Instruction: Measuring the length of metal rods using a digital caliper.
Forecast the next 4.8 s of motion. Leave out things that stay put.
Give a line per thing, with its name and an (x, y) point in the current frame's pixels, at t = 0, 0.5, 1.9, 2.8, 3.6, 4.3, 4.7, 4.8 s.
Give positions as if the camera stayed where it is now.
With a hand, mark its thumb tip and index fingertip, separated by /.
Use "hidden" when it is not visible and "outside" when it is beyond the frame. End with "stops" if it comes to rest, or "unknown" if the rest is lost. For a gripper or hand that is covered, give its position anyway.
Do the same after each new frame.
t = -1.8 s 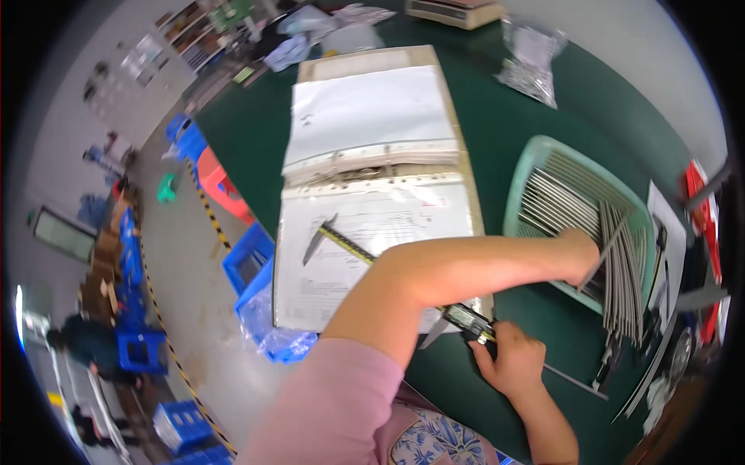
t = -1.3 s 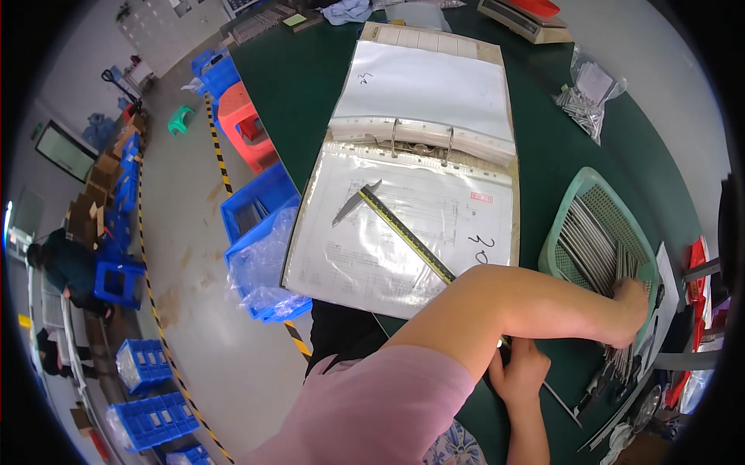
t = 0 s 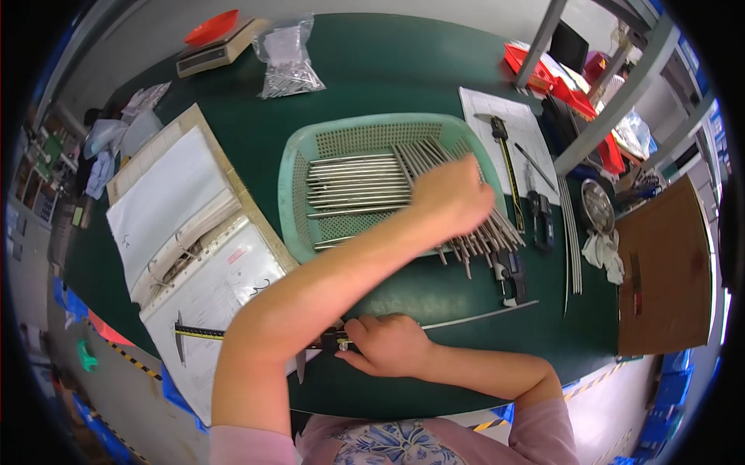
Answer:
long digital caliper: (329, 341) (308, 338) (368, 287) (374, 308) (335, 342) (342, 343) (346, 344) (348, 343)
metal rod: hidden (400, 243) (170, 374) (212, 396) (232, 408) stops
left hand: (480, 189)/(466, 186) (394, 235)/(386, 230) (139, 373)/(132, 355) (182, 387)/(172, 365) (166, 401)/(154, 376) (166, 400)/(153, 374) (175, 402)/(164, 382) (180, 404)/(169, 385)
right hand: (345, 355)/(361, 334) (335, 356)/(348, 334) (388, 319)/(394, 299) (388, 335)/(387, 304) (355, 363)/(358, 335) unknown

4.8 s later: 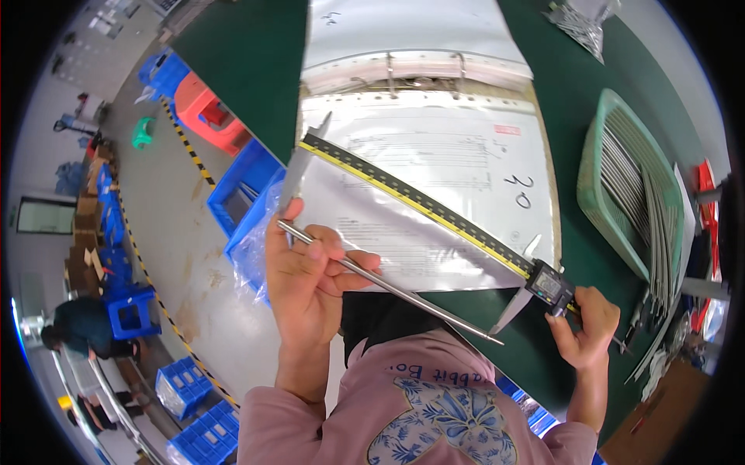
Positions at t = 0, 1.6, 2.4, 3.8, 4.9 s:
long digital caliper: (547, 286) hidden (505, 283) (500, 279) (493, 284)
metal rod: (389, 286) hidden (365, 300) (360, 302) (354, 305)

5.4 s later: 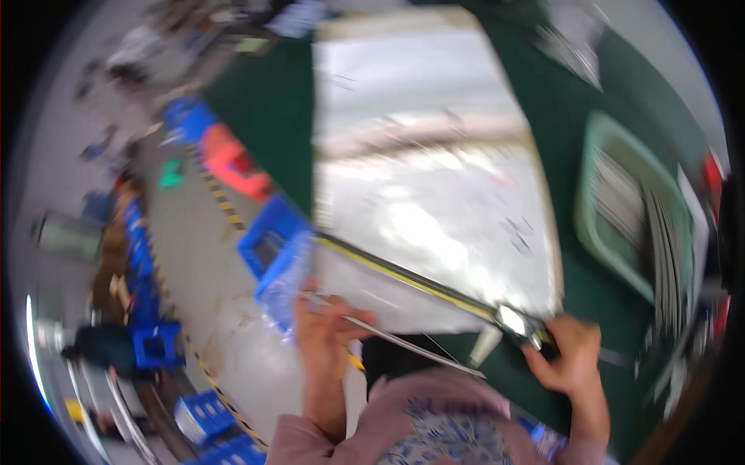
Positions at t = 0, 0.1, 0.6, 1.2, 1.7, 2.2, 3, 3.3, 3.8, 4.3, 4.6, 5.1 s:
long digital caliper: (512, 320) (536, 317) (553, 291) (514, 303) (509, 311) (506, 302) (546, 281) (553, 288) (553, 293) (595, 300) (592, 309) (586, 318)
metal rod: (391, 338) (420, 328) (480, 272) (613, 285) (656, 288) hidden hidden hidden hidden hidden hidden hidden
metal rod: hidden hidden hidden hidden hidden hidden hidden (644, 133) (421, 234) (432, 307) (436, 312) (438, 314)
left hand: (333, 306)/(318, 279) (361, 296)/(347, 270) (428, 215)/(402, 169) (662, 183)/(665, 206) (676, 219)/(670, 220) (595, 219)/(597, 214) (604, 183)/(607, 168) (642, 153)/(638, 140) (359, 202)/(331, 165) (384, 279)/(372, 246) stops
right hand: (531, 350)/(548, 328) (545, 351)/(561, 334) (564, 319)/(573, 306) (531, 327)/(550, 317) (517, 339)/(536, 330) (518, 332)/(539, 322) (554, 309)/(567, 302) (557, 314)/(571, 306) (562, 322)/(575, 308) (594, 330)/(608, 311) (589, 337)/(608, 319) (585, 344)/(601, 325)

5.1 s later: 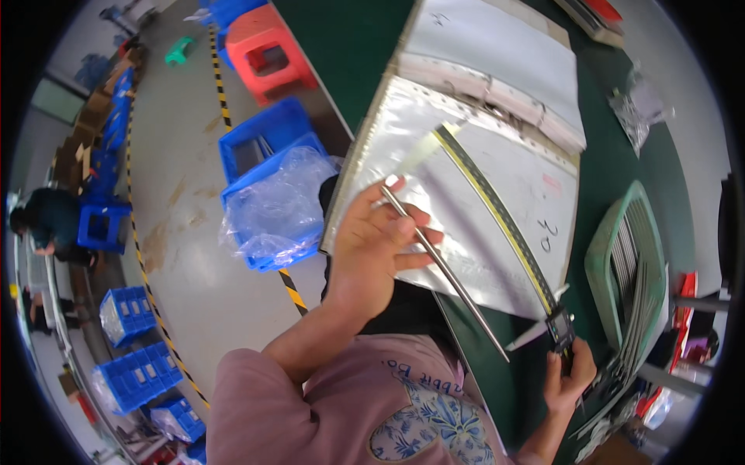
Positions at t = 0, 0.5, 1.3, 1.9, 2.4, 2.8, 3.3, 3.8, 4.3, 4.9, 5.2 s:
long digital caliper: (560, 327) (543, 323) (529, 319) (524, 314) (522, 315) (520, 314) (527, 287) (514, 282) (511, 279) (514, 283) (508, 283)
metal rod: (446, 270) (407, 281) (391, 282) (386, 278) (383, 279) (382, 278) (377, 242) (637, 300) (620, 320) (627, 317) (627, 317)
left hand: (408, 219)/(395, 181) (367, 208)/(362, 166) (351, 205)/(349, 164) (348, 203)/(347, 162) (344, 203)/(346, 165) (343, 204)/(345, 165) (346, 170)/(356, 132) (670, 244)/(667, 218) (655, 264)/(646, 254) (588, 218)/(591, 214) (591, 255)/(593, 248)
right hand: (553, 350)/(571, 339) (543, 352)/(562, 342) (529, 351)/(552, 341) (525, 355)/(551, 342) (525, 352)/(549, 341) (525, 351)/(549, 341) (525, 329)/(538, 329) (501, 314)/(519, 316) (500, 314)/(515, 316) (506, 318)/(523, 321) (503, 319)/(521, 319)

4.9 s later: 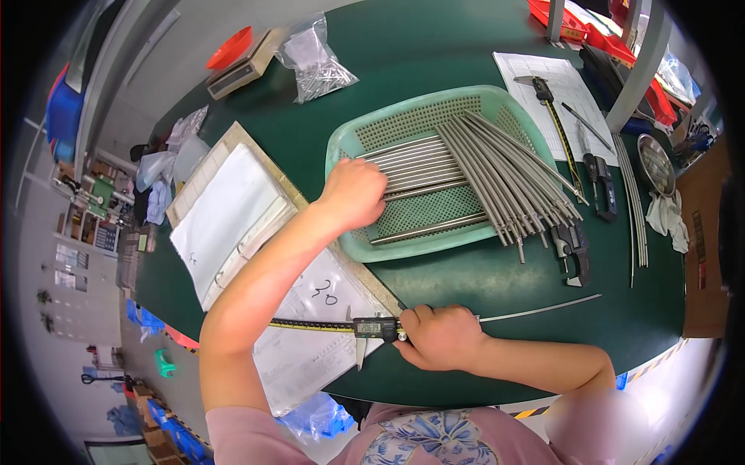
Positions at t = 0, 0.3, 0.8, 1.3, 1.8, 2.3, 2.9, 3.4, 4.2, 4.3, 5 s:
long digital caliper: (369, 328) (372, 328) (388, 314) (394, 313) (433, 266) (423, 288) (414, 295) (421, 306) (393, 333) stops
metal rod: (425, 189) (440, 190) (479, 190) (287, 190) (225, 369) (260, 379) (281, 380) (289, 384) (301, 396) stops
left hand: (373, 201)/(368, 197) (418, 203)/(413, 197) (457, 200)/(462, 189) (278, 255)/(255, 217) (207, 365)/(207, 344) (224, 393)/(214, 388) (247, 380)/(242, 363) (250, 383)/(247, 366) (236, 398)/(229, 381) stops
right hand: (402, 345)/(418, 328) (402, 346)/(416, 328) (414, 335)/(426, 314) (418, 331)/(428, 310) (451, 299)/(462, 282) (444, 314)/(449, 293) (431, 324)/(434, 293) (438, 330)/(438, 301) (411, 352)/(414, 324) stops

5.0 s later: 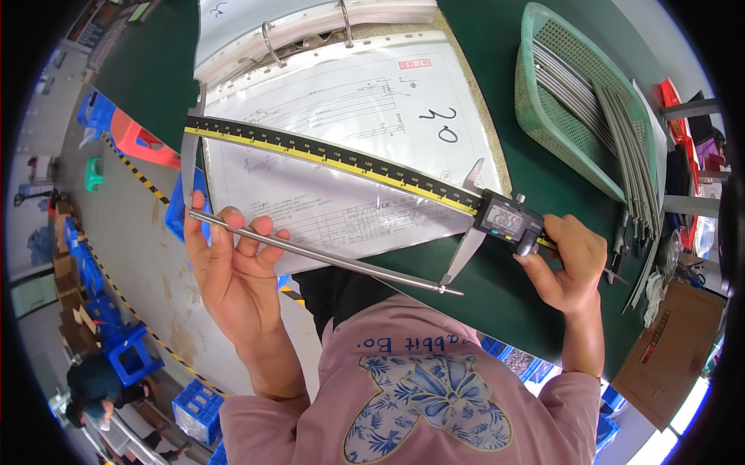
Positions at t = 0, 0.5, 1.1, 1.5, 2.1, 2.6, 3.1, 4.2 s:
long digital caliper: (504, 219) (491, 221) (480, 219) (487, 219) (525, 296) (519, 295) (513, 288) (404, 306)
metal rod: (322, 257) (320, 261) (319, 257) (332, 245) (290, 240) (302, 255) (331, 255) (363, 265)
left hand: (206, 234)/(198, 195) (209, 234)/(199, 197) (214, 230)/(202, 194) (234, 223)/(223, 193) (206, 231)/(217, 222) (236, 244)/(240, 233) (280, 252)/(283, 231) (300, 276)/(318, 249)
right hand: (516, 253)/(543, 229) (508, 257)/(537, 232) (507, 260)/(534, 233) (508, 252)/(529, 230) (543, 306)/(560, 266) (540, 305)/(560, 266) (539, 295)/(560, 249) (481, 268)/(479, 263)

